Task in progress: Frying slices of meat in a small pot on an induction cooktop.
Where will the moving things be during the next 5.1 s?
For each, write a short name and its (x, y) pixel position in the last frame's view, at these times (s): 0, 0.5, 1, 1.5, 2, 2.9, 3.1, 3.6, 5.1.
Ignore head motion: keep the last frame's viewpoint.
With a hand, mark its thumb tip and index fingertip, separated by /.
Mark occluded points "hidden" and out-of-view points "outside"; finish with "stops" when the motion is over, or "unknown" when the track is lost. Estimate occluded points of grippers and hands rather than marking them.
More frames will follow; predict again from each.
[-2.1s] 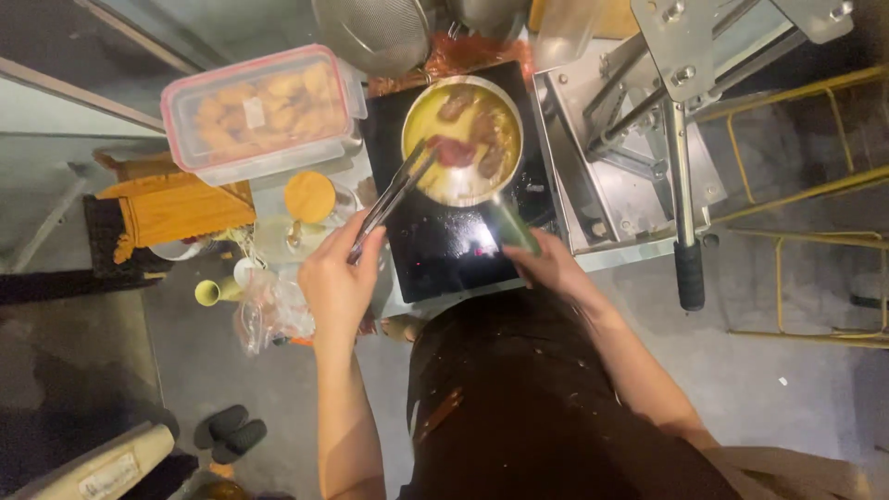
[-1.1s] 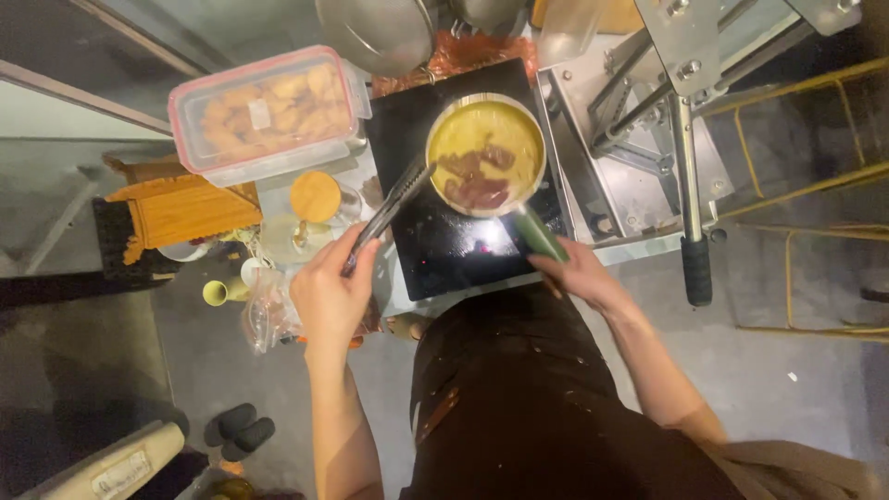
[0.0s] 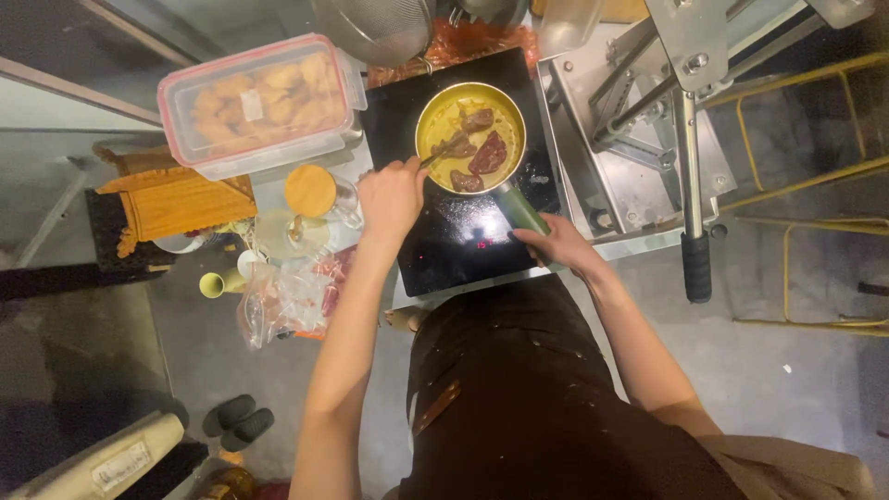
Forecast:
metal tongs: (435, 157) (461, 134) (460, 131) (446, 177) (460, 165) (474, 158) (472, 147) (462, 142) (463, 145)
left hand: (425, 171)/(414, 170) (453, 150)/(443, 149) (451, 147)/(440, 145) (439, 196)/(429, 180) (441, 171)/(432, 165) (466, 168)/(459, 159) (462, 162)/(459, 148) (452, 162)/(442, 158) (458, 165)/(447, 165)

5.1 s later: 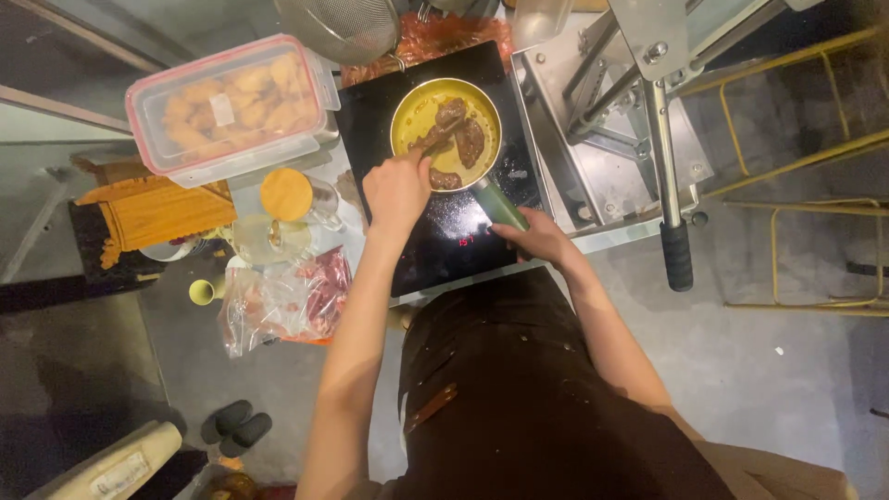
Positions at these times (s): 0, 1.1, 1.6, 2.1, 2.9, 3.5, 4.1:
metal tongs: (436, 142) (452, 154) (437, 167) (433, 139) (437, 175) (438, 173) (453, 165)
left hand: (431, 162)/(421, 162) (441, 169)/(431, 168) (424, 182)/(416, 184) (426, 156)/(414, 158) (429, 184)/(417, 191) (427, 187)/(414, 192) (443, 181)/(431, 186)

